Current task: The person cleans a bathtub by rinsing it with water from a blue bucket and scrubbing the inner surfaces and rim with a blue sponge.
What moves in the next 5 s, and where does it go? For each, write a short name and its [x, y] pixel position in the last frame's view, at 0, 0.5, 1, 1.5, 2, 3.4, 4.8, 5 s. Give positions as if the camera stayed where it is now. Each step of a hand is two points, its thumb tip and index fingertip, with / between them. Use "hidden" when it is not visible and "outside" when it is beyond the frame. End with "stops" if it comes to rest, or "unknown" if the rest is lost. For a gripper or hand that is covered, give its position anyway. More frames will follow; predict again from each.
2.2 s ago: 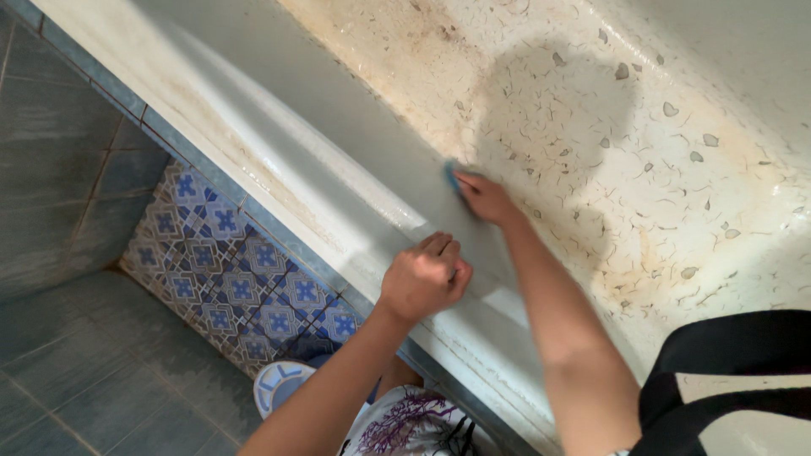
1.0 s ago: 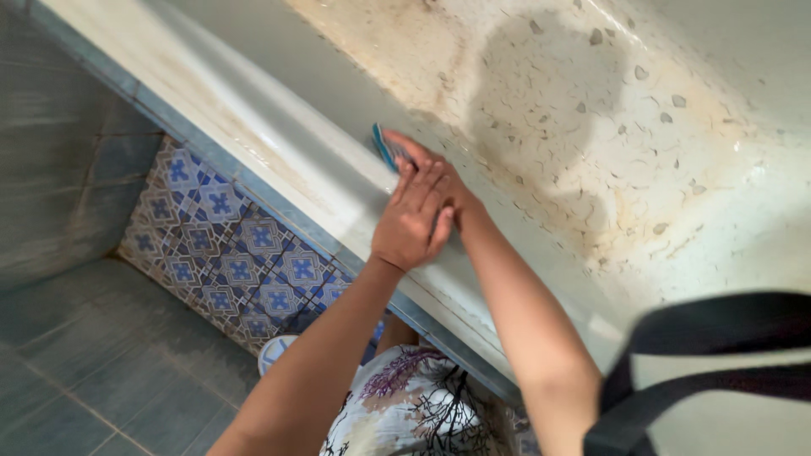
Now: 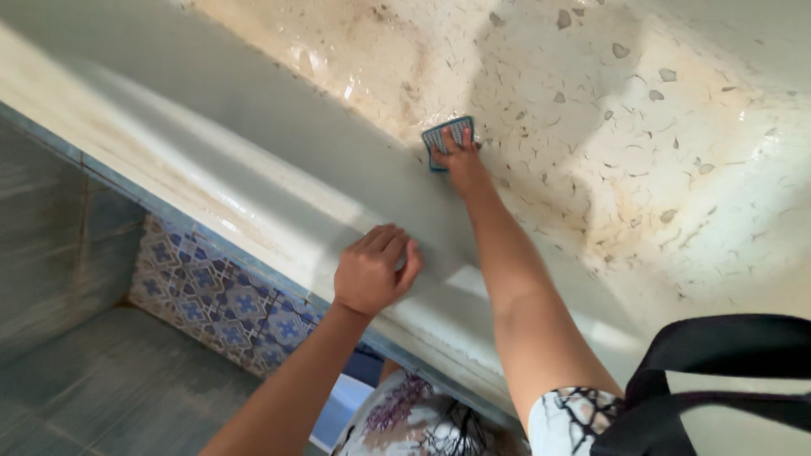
blue scrubbing sponge: [447, 141] [615, 164] [477, 114] [619, 206] [665, 113] [613, 53] [402, 138] [219, 58]
left hand: [410, 237]/[404, 239] [397, 213]/[393, 222] [394, 207]/[392, 215] [403, 213]/[401, 222] [407, 217]/[406, 225] [418, 216]/[411, 223] [208, 125]/[208, 123] [141, 99]/[135, 66]
right hand: [453, 158]/[436, 145] [586, 193]/[616, 156] [477, 142]/[474, 118] [629, 217]/[619, 182] [653, 147]/[664, 108] [597, 79]/[600, 40] [395, 120]/[402, 118] [228, 49]/[229, 46]

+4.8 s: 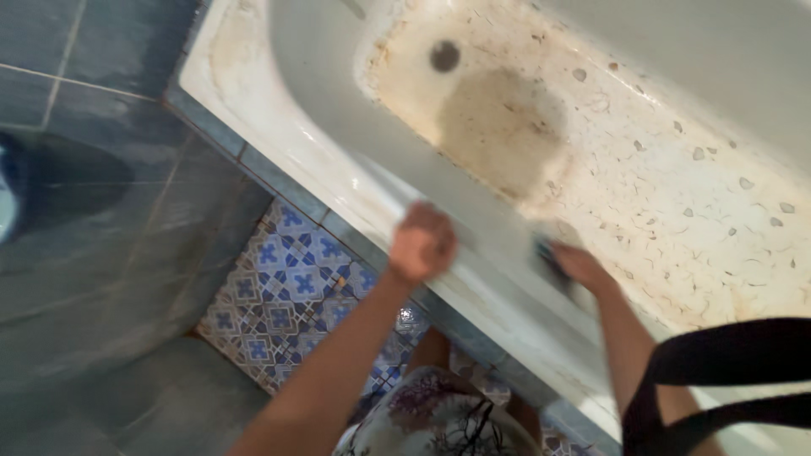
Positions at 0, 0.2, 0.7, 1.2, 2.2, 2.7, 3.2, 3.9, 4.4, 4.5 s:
blue scrubbing sponge: [549, 257] [421, 185] [549, 273] [378, 165] [414, 182] [368, 129] [333, 106] [355, 108] [346, 111] [369, 123]
left hand: [456, 243]/[454, 241] [416, 221]/[420, 197] [401, 205]/[402, 185] [399, 205]/[397, 168] [299, 128]/[301, 110] [287, 102]/[288, 75] [297, 105]/[298, 80] [298, 112]/[303, 81] [292, 120]/[296, 77] [292, 118]/[298, 79]
right hand: [548, 243]/[545, 240] [435, 181]/[427, 177] [547, 263]/[545, 262] [405, 173]/[395, 162] [412, 176]/[411, 171] [369, 127]/[373, 128] [342, 105]/[340, 104] [348, 105]/[353, 110] [340, 113]/[344, 105] [367, 133]/[366, 122]

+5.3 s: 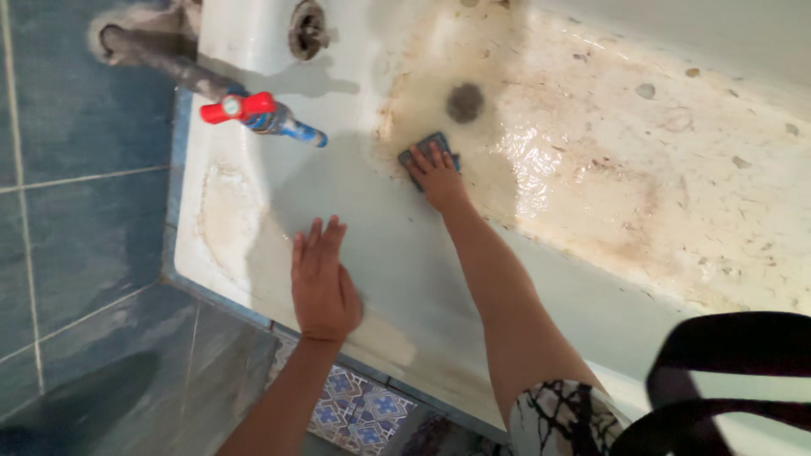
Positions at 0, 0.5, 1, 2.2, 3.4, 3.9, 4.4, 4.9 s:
blue scrubbing sponge: [428, 160] [616, 237] [571, 170] outside outside outside outside outside
left hand: [340, 266]/[342, 224] [334, 262]/[339, 221] [337, 255]/[344, 217] [354, 239]/[367, 210] [356, 240]/[366, 203] [377, 260]/[384, 224] [377, 260]/[384, 225] [362, 255]/[371, 221]
right hand: [433, 180]/[412, 162] [612, 255]/[600, 227] [577, 190]/[574, 164] outside outside outside outside outside

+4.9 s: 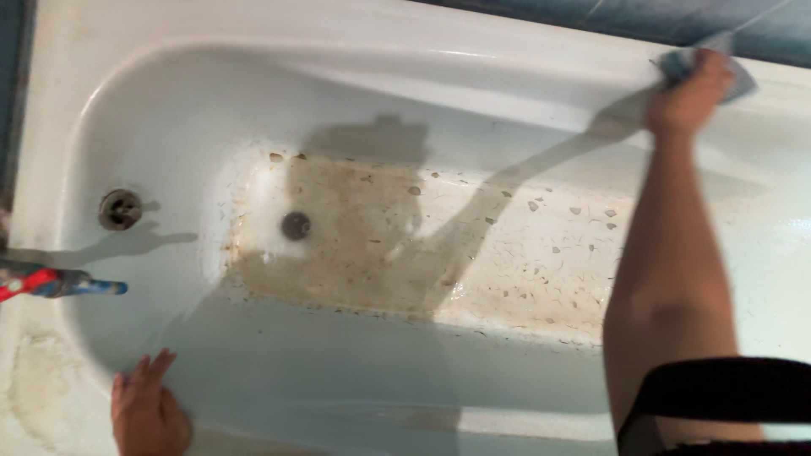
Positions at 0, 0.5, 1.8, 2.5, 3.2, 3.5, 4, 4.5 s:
blue scrubbing sponge: [705, 70] [422, 28] outside outside outside outside outside [212, 37]
left hand: [164, 393]/[169, 355] [181, 375]/[177, 341] [190, 364]/[173, 333] [185, 358]/[170, 327] [199, 367]/[182, 340] [201, 366]/[187, 339] [194, 333]/[183, 306] [195, 328]/[180, 297]
right hand: [674, 78]/[697, 51] [418, 62]/[398, 20] outside outside outside [46, 225]/[47, 229] [23, 66]/outside [186, 33]/[197, 17]

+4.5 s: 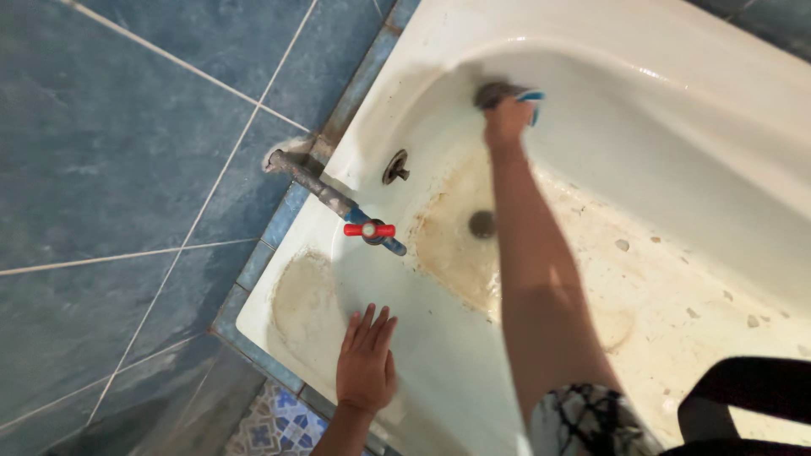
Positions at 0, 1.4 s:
blue scrubbing sponge: [522, 103] outside
left hand: [387, 352]/[392, 317] outside
right hand: [505, 87]/[525, 82] outside/[414, 450]

